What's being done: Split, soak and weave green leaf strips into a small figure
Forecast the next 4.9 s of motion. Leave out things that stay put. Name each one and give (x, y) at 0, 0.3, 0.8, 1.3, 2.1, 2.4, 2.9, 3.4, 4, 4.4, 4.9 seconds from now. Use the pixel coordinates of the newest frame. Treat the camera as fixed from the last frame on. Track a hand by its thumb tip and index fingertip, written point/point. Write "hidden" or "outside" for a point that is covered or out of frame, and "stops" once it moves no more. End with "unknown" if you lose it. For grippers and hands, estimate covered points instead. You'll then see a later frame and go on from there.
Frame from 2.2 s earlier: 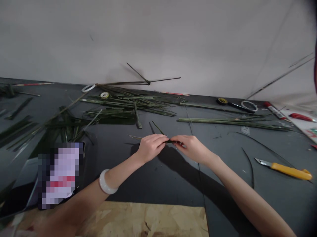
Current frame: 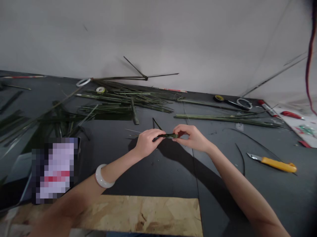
left hand: (164, 137)/(165, 134) (164, 137)/(165, 134) (165, 137)/(167, 135) (166, 138)/(168, 136) (165, 137)/(167, 135) (164, 136)/(166, 134) (163, 135)/(164, 132) (163, 135)/(165, 133) (167, 136)/(169, 134) (167, 138)/(170, 136) (169, 141)/(171, 138)
right hand: (173, 140)/(177, 139) (175, 140)/(174, 140) (181, 142)/(177, 141) (182, 143)/(180, 141) (181, 136)/(183, 139) (182, 139)/(183, 138) (180, 134)/(178, 134) (182, 138)/(178, 138) (188, 132)/(190, 131) (187, 131)/(190, 132) (178, 138)/(176, 136)

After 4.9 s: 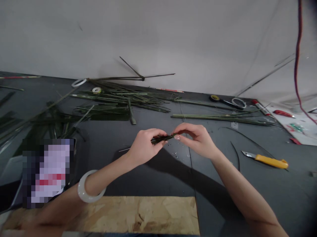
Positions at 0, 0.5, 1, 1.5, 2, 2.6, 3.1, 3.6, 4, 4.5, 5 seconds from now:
woven green leaf figure: (160, 138) (160, 135) (159, 133) (160, 135) (158, 136) (158, 138) (157, 139) (160, 137) (162, 141) (162, 146) (163, 134)
left hand: (166, 141)/(168, 138) (165, 137)/(165, 134) (165, 135)/(163, 131) (166, 137)/(168, 133) (165, 136)/(167, 134) (169, 139)/(167, 139) (167, 137)/(168, 138) (169, 141)/(173, 135) (171, 146)/(172, 139) (170, 149)/(173, 148) (169, 138)/(170, 133)
right hand: (174, 137)/(172, 135) (170, 137)/(168, 131) (168, 142)/(167, 142) (169, 138)/(166, 140) (171, 141)/(171, 144) (169, 139)/(168, 144) (171, 139)/(169, 144) (169, 139)/(167, 140) (168, 143)/(170, 145) (171, 145)/(173, 149) (171, 142)/(170, 145)

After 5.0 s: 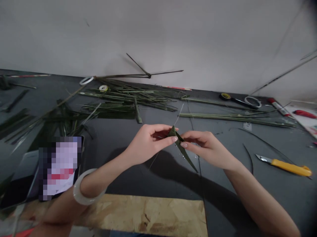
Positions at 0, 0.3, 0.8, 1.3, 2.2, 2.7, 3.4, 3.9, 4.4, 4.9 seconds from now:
woven green leaf figure: (172, 134) (170, 130) (165, 128) (169, 131) (171, 138) (169, 140) (169, 143) (167, 143) (167, 144) (159, 131)
left hand: (179, 139)/(180, 133) (179, 135)/(175, 131) (178, 131)/(172, 128) (178, 137)/(175, 129) (176, 138)/(181, 134) (173, 139)/(181, 135) (178, 146)/(181, 140) (175, 146)/(181, 144) (177, 146)/(178, 145) (172, 132)/(171, 130)
right hand: (181, 143)/(179, 146) (183, 140)/(178, 134) (187, 134)/(184, 135) (182, 137)/(179, 140) (179, 144)/(176, 146) (185, 143)/(175, 144) (185, 141)/(182, 145) (182, 143)/(180, 146) (182, 144)/(180, 147) (204, 128)/(198, 126)

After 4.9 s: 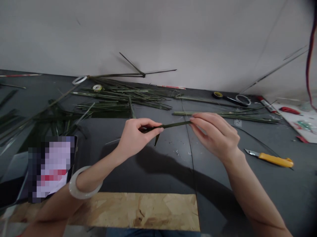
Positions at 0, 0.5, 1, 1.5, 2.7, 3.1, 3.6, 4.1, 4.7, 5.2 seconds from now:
woven green leaf figure: (151, 129) (151, 130) (153, 133) (156, 133) (156, 132) (156, 133) (156, 133) (158, 135) stops
left hand: (163, 130)/(162, 127) (164, 130)/(163, 127) (167, 134)/(167, 132) (168, 135)/(168, 133) (169, 135)/(168, 132) (169, 137)/(169, 134) (169, 139)/(169, 135) (170, 139)/(170, 136) (172, 141)/(172, 137) (170, 139)/(171, 136)
right hand: (193, 125)/(186, 123) (193, 121)/(187, 123) (183, 133)/(180, 127) (188, 125)/(187, 122) (201, 126)/(199, 124) (198, 125)/(194, 124) (192, 130)/(182, 131) (176, 137)/(175, 132) (175, 141)/(177, 136) (166, 148)/(171, 146)

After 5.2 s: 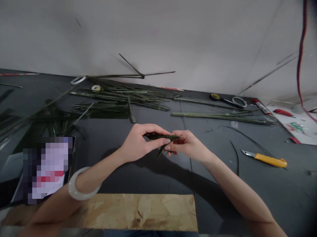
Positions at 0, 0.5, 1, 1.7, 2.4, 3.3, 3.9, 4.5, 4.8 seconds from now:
woven green leaf figure: (158, 136) (160, 129) (159, 135) (157, 129) (153, 133) (163, 135) (160, 136) (160, 140) (158, 141)
left hand: (169, 139)/(170, 137) (165, 129)/(165, 127) (172, 134)/(167, 138) (163, 122)/(162, 124) (160, 128)/(161, 129) (162, 143)/(165, 132) (160, 142)/(165, 133) (168, 143)/(169, 138) (167, 140)/(168, 141)
right hand: (164, 149)/(169, 147) (165, 143)/(168, 144) (166, 146)/(173, 148) (160, 149)/(164, 145) (178, 135)/(175, 140) (173, 134)/(172, 132) (171, 135)/(169, 136) (167, 144)/(166, 147) (168, 144)/(167, 150)

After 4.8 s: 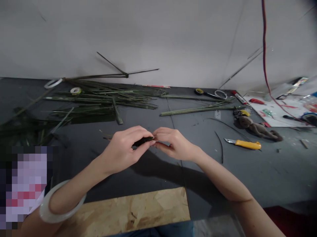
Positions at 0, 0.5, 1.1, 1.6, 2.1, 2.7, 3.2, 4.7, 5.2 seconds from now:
woven green leaf figure: (143, 141) (145, 146) (144, 143) (147, 146) (146, 141) (147, 145) (146, 145) (144, 144) (144, 144)
thin leaf strand: hidden hidden hidden hidden hidden (179, 111) (198, 88) (189, 79) (197, 75)
left hand: (151, 139)/(153, 140) (158, 151)/(157, 148) (154, 144)/(154, 143) (154, 147)/(155, 147) (145, 146)/(150, 140) (148, 153)/(150, 149) (148, 154)/(150, 149) unknown
right hand: (154, 144)/(153, 149) (157, 148)/(160, 154) (157, 140)/(158, 146) (155, 142)/(160, 145) (182, 119)/(178, 115) (174, 111)/(173, 111) (202, 87)/(203, 87) (202, 59)/(201, 66) (231, 57)/(223, 66)

